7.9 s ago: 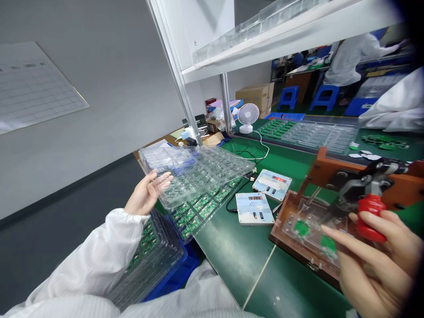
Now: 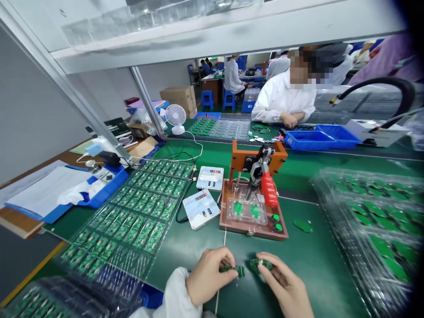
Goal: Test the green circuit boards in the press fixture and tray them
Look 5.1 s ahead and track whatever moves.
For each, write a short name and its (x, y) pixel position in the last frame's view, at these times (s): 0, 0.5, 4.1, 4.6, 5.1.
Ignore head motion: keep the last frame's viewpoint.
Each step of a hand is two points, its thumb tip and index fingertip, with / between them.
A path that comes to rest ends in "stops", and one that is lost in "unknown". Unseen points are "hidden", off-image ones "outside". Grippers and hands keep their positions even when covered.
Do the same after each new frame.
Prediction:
bunch of green circuit boards: (235, 269) (249, 264) hidden (249, 266) (249, 266)
left hand: (234, 273)/(235, 270) (244, 270)/(244, 262) unknown
right hand: (258, 267)/(255, 261) (262, 276)/(242, 259) outside outside (284, 317)/(272, 310)

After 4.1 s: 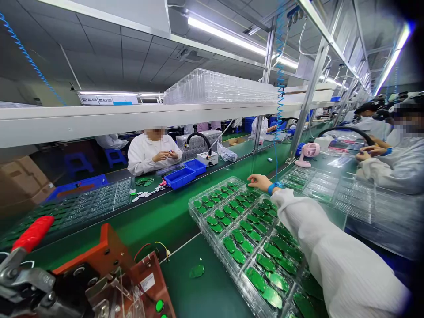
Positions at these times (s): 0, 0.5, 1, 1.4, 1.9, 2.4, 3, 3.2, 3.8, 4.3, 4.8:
red-handled press lever: (34, 233) (34, 233) (34, 233) (34, 233) (34, 233) (34, 233) (34, 233) (34, 233) outside outside outside
right hand: (246, 183)/(247, 181) (267, 244)/(257, 233) outside outside outside outside outside (133, 278)/(130, 263) unknown

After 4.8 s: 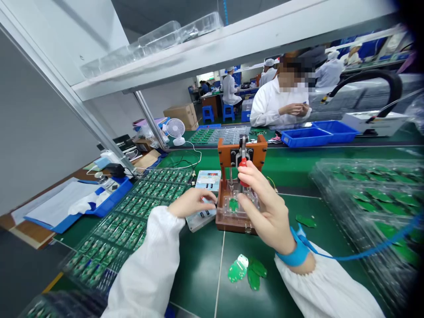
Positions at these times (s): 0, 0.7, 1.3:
left hand: (217, 208)/(218, 203) (209, 216)/(212, 187) unknown

